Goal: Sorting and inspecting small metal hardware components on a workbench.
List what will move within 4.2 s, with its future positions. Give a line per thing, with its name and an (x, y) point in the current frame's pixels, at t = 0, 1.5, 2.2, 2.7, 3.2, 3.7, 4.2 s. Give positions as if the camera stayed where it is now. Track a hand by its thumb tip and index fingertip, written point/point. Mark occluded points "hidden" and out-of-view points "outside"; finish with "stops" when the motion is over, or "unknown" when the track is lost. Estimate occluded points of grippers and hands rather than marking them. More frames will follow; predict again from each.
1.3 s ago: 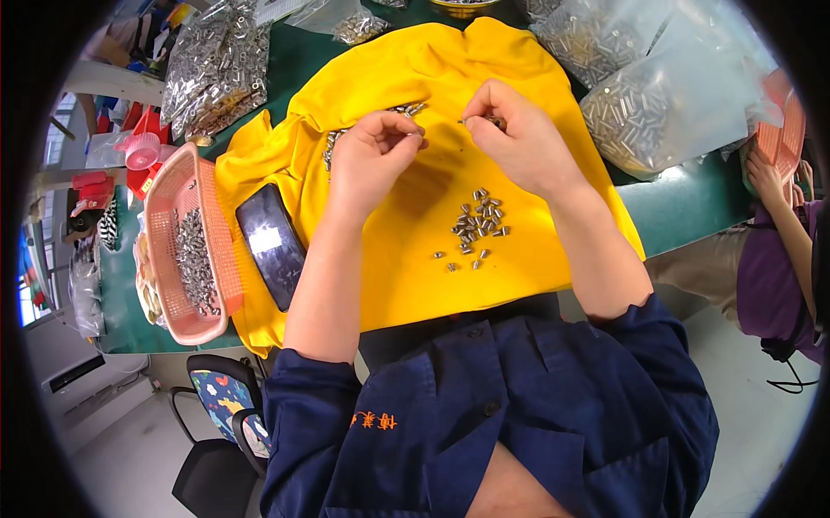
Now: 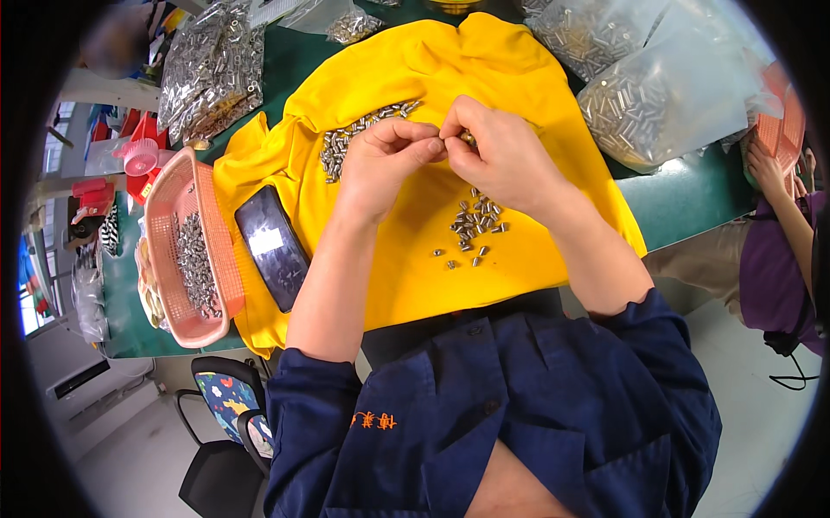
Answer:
small brass screws: (467, 137) (495, 107) (471, 135) (487, 122) (475, 129) (471, 137) (501, 109)
small silver metal cap: hidden (418, 101) (437, 139) (396, 135) (423, 129) (439, 138) (426, 152)
left hand: (432, 144)/(431, 132) (416, 109)/(415, 101) (432, 146)/(434, 131) (402, 144)/(400, 137) (417, 137)/(421, 124) (428, 142)/(430, 129) (428, 163)/(429, 156)
right hand: (454, 143)/(460, 137) (475, 109)/(476, 103) (455, 141)/(458, 137) (466, 122)/(470, 117) (455, 134)/(460, 129) (454, 144)/(460, 137) (471, 115)/(472, 111)

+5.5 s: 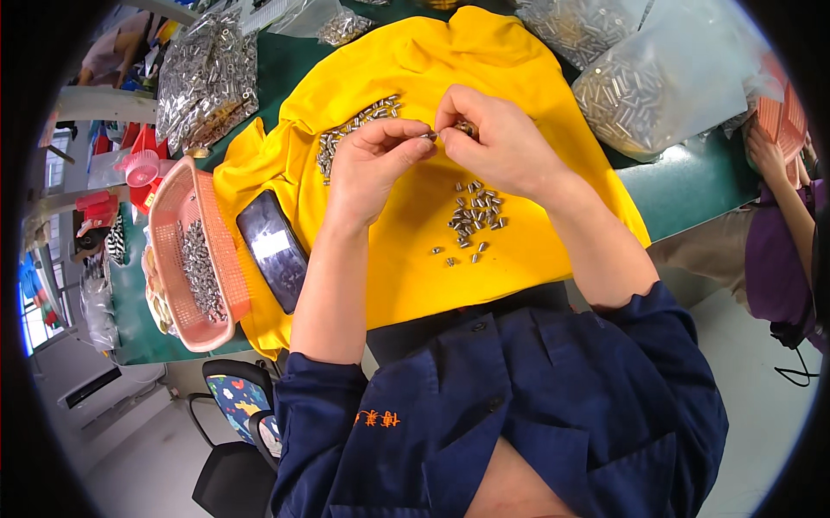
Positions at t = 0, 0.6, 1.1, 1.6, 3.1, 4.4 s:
small brass screws: (464, 127) (461, 134) (466, 126) (461, 133) (492, 100) (487, 101)
small silver metal cap: (429, 136) (432, 137) (414, 127) (429, 138) hidden hidden
left hand: (421, 143)/(424, 128) (427, 144)/(427, 135) (409, 136)/(413, 122) (419, 141)/(420, 128) (294, 228)/(236, 212) (362, 199)/(347, 197)
right hand: (449, 135)/(451, 127) (449, 134)/(454, 131) (449, 129)/(451, 124) (445, 140)/(447, 134) (462, 103)/(467, 99) (460, 104)/(460, 102)

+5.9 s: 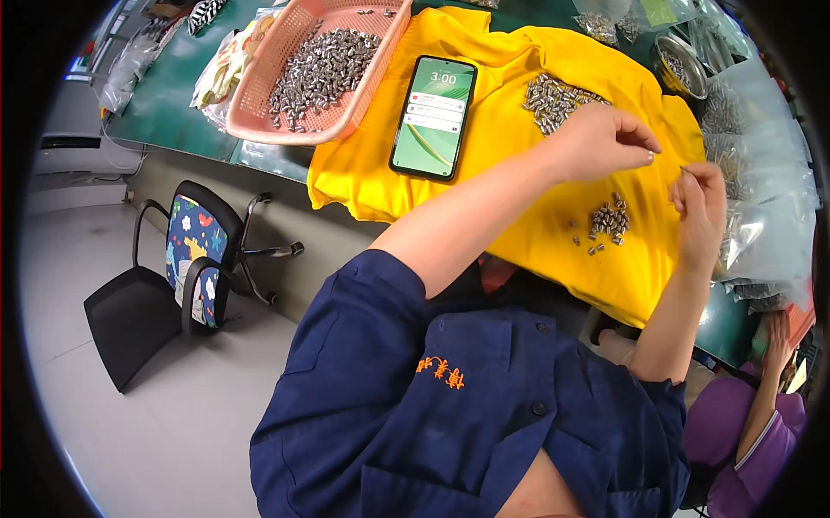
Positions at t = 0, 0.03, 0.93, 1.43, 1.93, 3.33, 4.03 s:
small brass screws: (682, 181) (677, 173) (644, 158) (646, 170) (640, 170) (640, 172) (654, 175)
small silver metal cap: (654, 154) (653, 148) (636, 149) (620, 155) (619, 155) (616, 158) (631, 160)
left hand: (638, 164)/(641, 153) (643, 155)/(645, 146) (628, 150)/(631, 144) (615, 155)/(617, 147) (612, 157)/(615, 149) (609, 158)/(612, 151) (626, 162)/(629, 153)
right hand: (687, 176)/(687, 171) (681, 165)/(681, 160) (643, 154)/(643, 153) (635, 160)/(640, 159) (631, 164)/(636, 162) (631, 168)/(636, 164) (640, 166)/(643, 164)

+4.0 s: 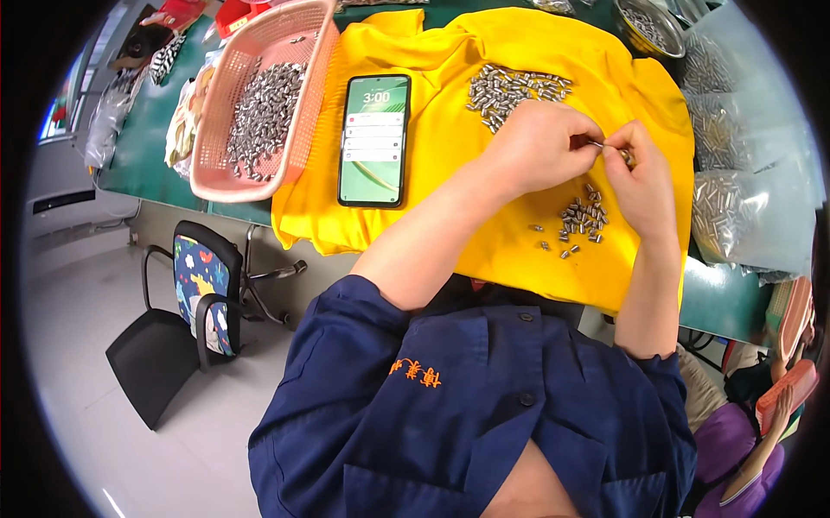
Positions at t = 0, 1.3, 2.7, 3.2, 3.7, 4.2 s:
small brass screws: (626, 157) (637, 151) (631, 156) (613, 157) (664, 143) (663, 144)
small silver metal cap: (597, 144) (608, 139) (594, 139) (587, 142) (587, 219) hidden
left hand: (591, 148)/(594, 136) (599, 139)/(606, 133) (582, 132)/(591, 126) (577, 141)/(583, 131) (575, 211)/(585, 204) (546, 104)/(547, 90)
right hand: (609, 148)/(612, 146) (615, 142)/(617, 141) (611, 147)/(614, 143) (598, 152)/(606, 148) (649, 126)/(647, 123) (649, 127)/(649, 125)

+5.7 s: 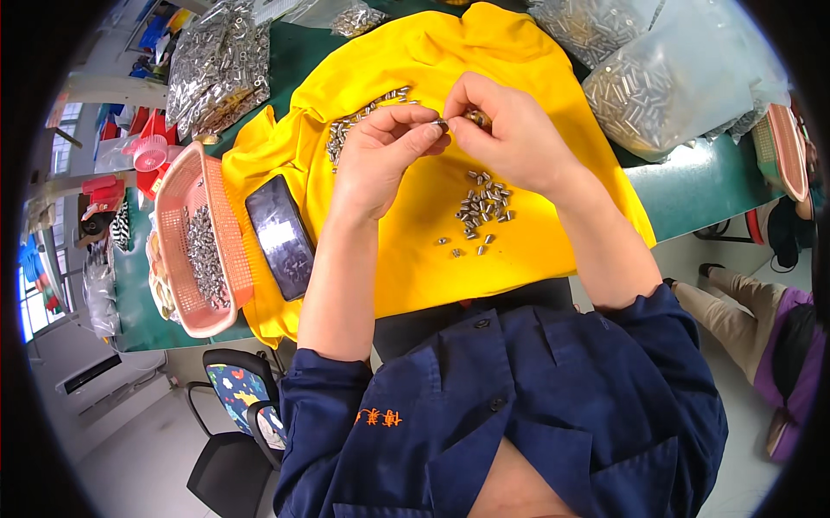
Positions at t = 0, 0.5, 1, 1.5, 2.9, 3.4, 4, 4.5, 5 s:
small brass screws: (477, 118) (467, 133) (478, 111) (473, 125) (495, 80) (484, 115) (512, 82) (501, 87) (487, 99)
small silver metal cap: (441, 126) (434, 138) (421, 137) (431, 137) (319, 62) (317, 2) hidden hidden hidden
left hand: (431, 131)/(430, 116) (429, 142)/(427, 134) (412, 146)/(417, 131) (412, 140)/(416, 127) (319, 64)/(319, 55) (314, 5)/(315, 2) (331, 57)/(333, 48) (409, 102)/(413, 96) (417, 117)/(417, 106)
right hand: (457, 124)/(459, 116) (450, 139)/(453, 131) (458, 115)/(463, 111) (446, 132)/(449, 130) (492, 83)/(490, 78) (468, 113)/(464, 107) (490, 77)/(488, 74) (476, 80)/(475, 77) (462, 99)/(462, 95)

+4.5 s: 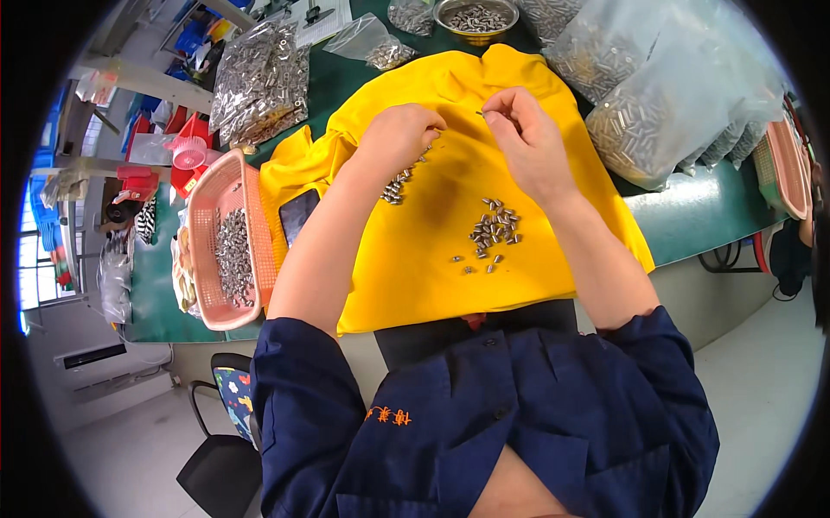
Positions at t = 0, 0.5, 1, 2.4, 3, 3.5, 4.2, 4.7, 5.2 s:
small brass screws: (511, 122) (498, 131) (483, 156) (484, 154) (489, 144) (506, 130) (499, 136) (487, 150) (498, 141)
small silver metal cap: hidden (444, 139) (451, 162) (450, 161) (441, 168) hidden hidden hidden hidden
small silver metal cap: hidden hidden hidden hidden hidden hidden (447, 140) (458, 157) (435, 148)
left hand: (433, 132)/(436, 127) (438, 145)/(439, 136) (444, 169)/(446, 154) (438, 163)/(439, 150) (442, 174)/(444, 166) (470, 215)/(479, 200) (440, 146)/(440, 140) (450, 164)/(452, 151) (431, 154)/(435, 149)
right hand: (489, 115)/(489, 112) (478, 131)/(477, 127) (466, 161)/(466, 157) (466, 157)/(466, 154) (473, 145)/(473, 145) (483, 132)/(483, 133) (481, 140)/(479, 139) (473, 157)/(475, 153) (480, 142)/(481, 139)

